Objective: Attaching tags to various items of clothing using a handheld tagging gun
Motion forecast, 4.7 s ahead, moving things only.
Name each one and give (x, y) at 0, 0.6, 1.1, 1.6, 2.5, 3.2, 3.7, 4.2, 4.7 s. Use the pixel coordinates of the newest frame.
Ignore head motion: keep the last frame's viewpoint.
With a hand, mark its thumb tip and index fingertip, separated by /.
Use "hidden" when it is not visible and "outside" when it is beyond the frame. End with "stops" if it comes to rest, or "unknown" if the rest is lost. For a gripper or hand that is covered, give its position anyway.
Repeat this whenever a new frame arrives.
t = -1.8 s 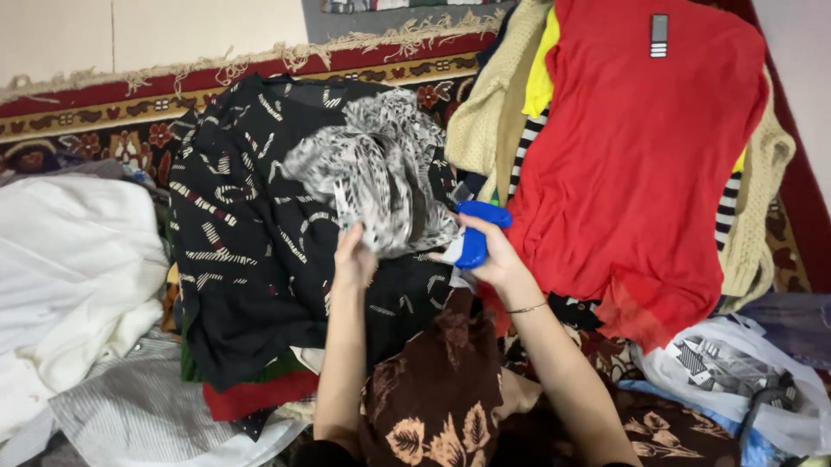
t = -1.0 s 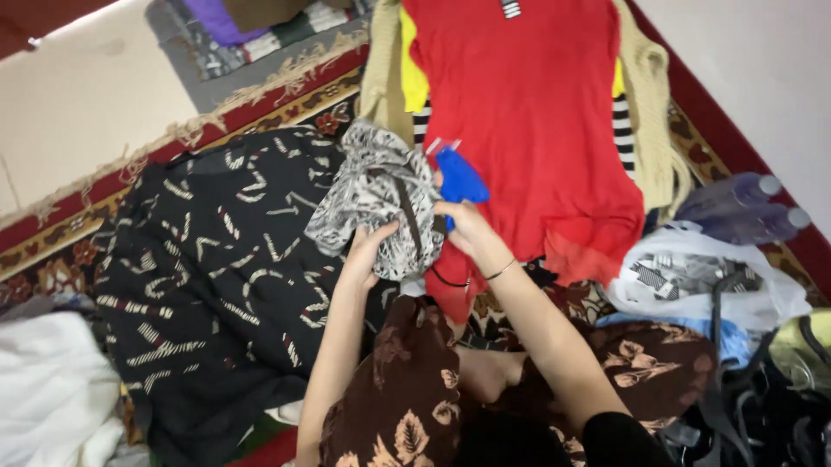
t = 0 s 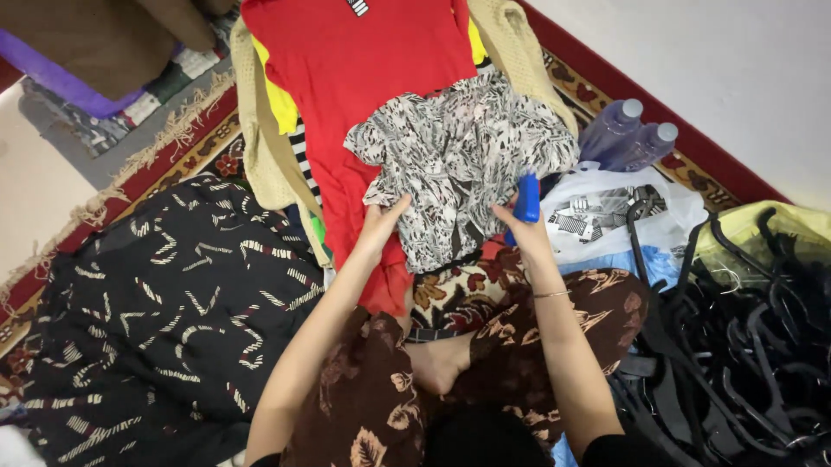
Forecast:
black-and-white patterned blouse: (457, 169) (449, 166) (452, 169) (460, 184) (443, 206) (439, 216) (445, 221) (441, 223) (446, 218)
blue tagging gun: (526, 201) (549, 201) (524, 193) (500, 206) (487, 151) (522, 158) (507, 175) (472, 174) (565, 190)
left hand: (404, 196)/(387, 192) (346, 192)/(342, 189) (409, 180)/(377, 135) (384, 210)/(392, 162) (399, 179)/(377, 167) (391, 169)/(384, 164) (426, 182)/(428, 172) (432, 208)/(423, 177) (434, 209)/(425, 178)
right hand: (493, 208)/(510, 200) (509, 206)/(521, 180) (488, 212)/(505, 172) (490, 238)/(496, 200) (468, 179)/(480, 147) (507, 176)/(521, 150) (480, 182)/(504, 162) (448, 191)/(470, 169) (533, 185)/(535, 167)

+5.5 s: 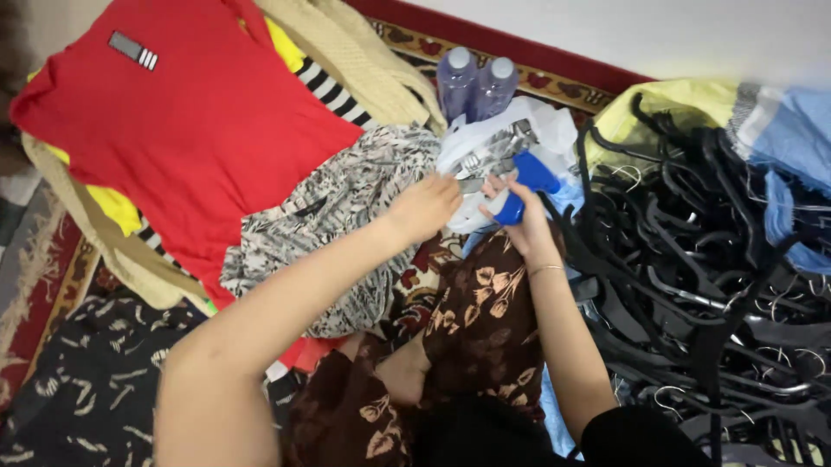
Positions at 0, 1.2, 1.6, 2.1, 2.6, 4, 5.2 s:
black-and-white patterned blouse: (331, 233) (331, 233) (331, 233) (331, 233) (331, 233) (331, 233) (349, 241)
blue tagging gun: (523, 184) (528, 192) (529, 198) (484, 242) (439, 247) (402, 234) (369, 233)
black-and-white hang tag: hidden hidden (473, 182) (428, 227) (401, 240) (367, 234) (343, 225)
left hand: (443, 209)/(458, 199) (468, 209)/(475, 193) (474, 196)/(474, 185) (429, 236)/(423, 216) (403, 253)/(395, 228) (370, 239)/(360, 226) (328, 221)/(317, 213)
right hand: (509, 178)/(502, 176) (513, 183)/(513, 181) (532, 191)/(504, 189) (497, 234)/(463, 249) (447, 239)/(418, 253) (404, 229)/(372, 234) (364, 228)/(350, 235)

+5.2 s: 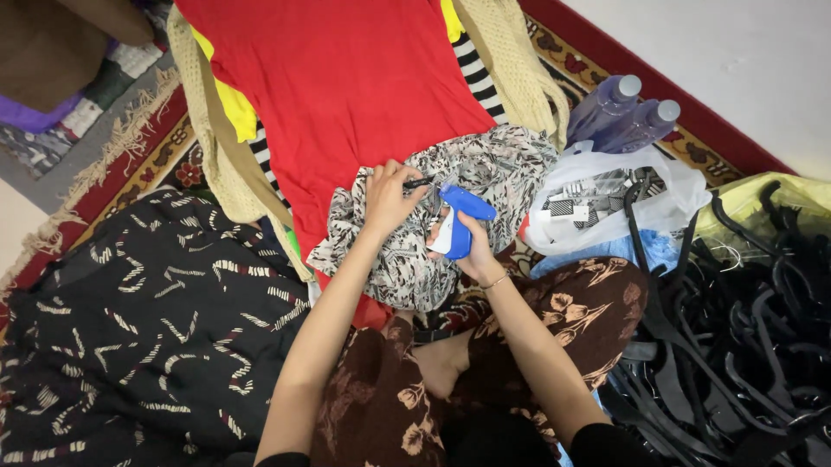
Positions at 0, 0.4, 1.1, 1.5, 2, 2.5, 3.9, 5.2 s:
blue tagging gun: (460, 217) (459, 217) (459, 217) (459, 217) (458, 217) (459, 217) (441, 193) (445, 196)
black-and-white hang tag: (438, 200) (437, 200) (435, 201) (434, 200) (433, 201) (433, 201) (414, 177) (418, 180)
left hand: (426, 191)/(419, 180) (426, 191)/(418, 184) (426, 193)/(418, 187) (427, 193)/(419, 187) (426, 195)/(421, 189) (425, 195)/(422, 190) (413, 177)/(411, 164) (418, 187)/(416, 169)
right hand: (459, 210)/(439, 212) (458, 210)/(438, 213) (457, 210)/(437, 213) (455, 210)/(436, 214) (455, 211)/(437, 214) (455, 212)/(435, 213) (441, 199)/(419, 183) (464, 190)/(420, 207)

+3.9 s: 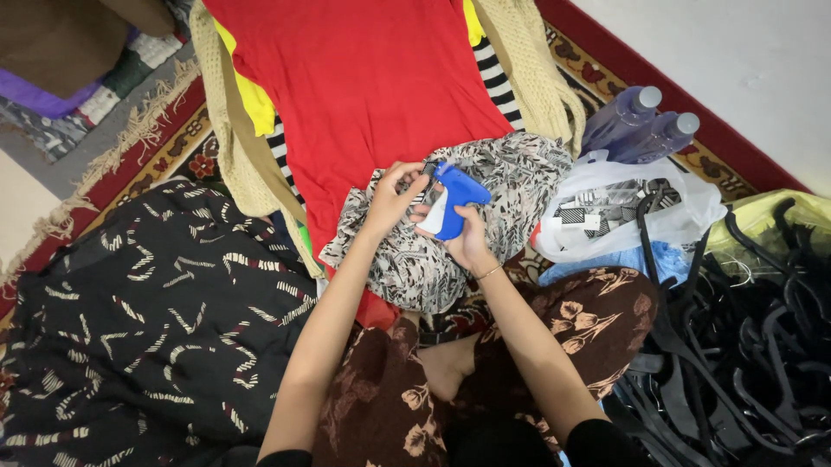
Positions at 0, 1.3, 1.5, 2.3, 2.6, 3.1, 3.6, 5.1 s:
left hand: (428, 180)/(426, 167) (432, 191)/(432, 173) (434, 194)/(433, 173) (437, 197)/(436, 177) (437, 197)/(435, 179) (436, 197)/(432, 180) (432, 192)/(428, 179) (414, 178)/(411, 159)
right hand: (455, 204)/(433, 187) (477, 196)/(433, 210) (483, 196)/(436, 212) (460, 199)/(445, 222) (461, 198)/(447, 223) (460, 199)/(434, 216) stops

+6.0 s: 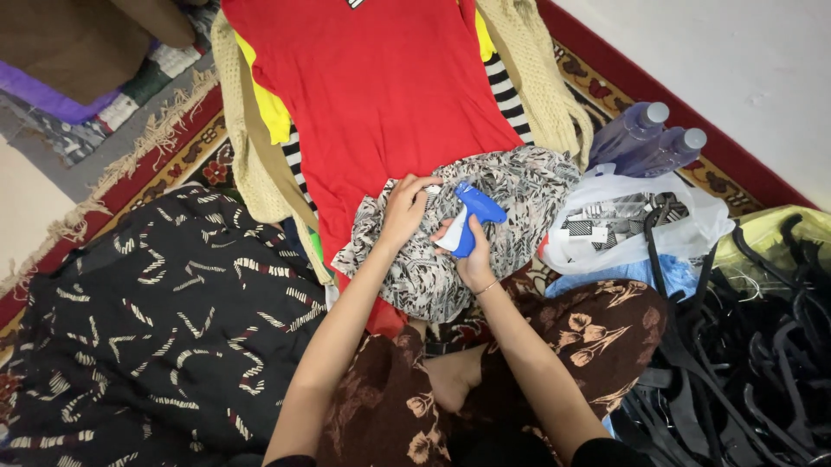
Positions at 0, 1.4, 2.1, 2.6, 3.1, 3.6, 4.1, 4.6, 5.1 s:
black-and-white hang tag: (430, 191) (426, 196) (423, 219) (423, 216) stops
left hand: (422, 192)/(442, 181) (437, 192)/(440, 184) (434, 195)/(444, 192) (442, 190)/(436, 191) stops

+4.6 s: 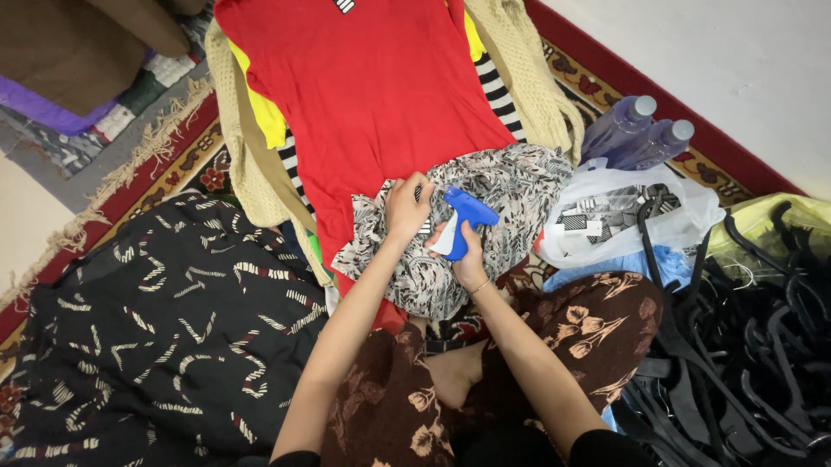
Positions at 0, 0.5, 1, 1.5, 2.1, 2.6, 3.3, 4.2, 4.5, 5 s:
black-and-white patterned blouse: (441, 230) (442, 230) (440, 230) (444, 229) (448, 231) (445, 232) (444, 232) (418, 192) stops
blue tagging gun: (462, 219) (464, 220) (464, 221) (476, 241) (520, 207) (534, 160) (515, 152) (558, 70) (502, 62) (480, 72)
black-and-white hang tag: (422, 213) (422, 212) (422, 212) (422, 209) (436, 210) (436, 210) (436, 210) (409, 176) (402, 149) (402, 151)
left hand: (432, 186)/(427, 189) (433, 186)/(428, 189) (432, 187)/(426, 191) (433, 182)/(426, 187) (415, 194)/(409, 174) (393, 226)/(376, 207) (377, 216)/(371, 202) (299, 148)/(304, 141) (304, 133)/(307, 129) (344, 173)/(326, 166)
right hand: (466, 219)/(435, 227) (467, 220)/(435, 228) (466, 221)/(435, 228) (479, 239)/(448, 241) (492, 215)/(510, 193) (507, 194)/(531, 163) (503, 193)/(518, 156) (491, 87)/(522, 71) (477, 100)/(490, 61) (467, 119)/(469, 71)

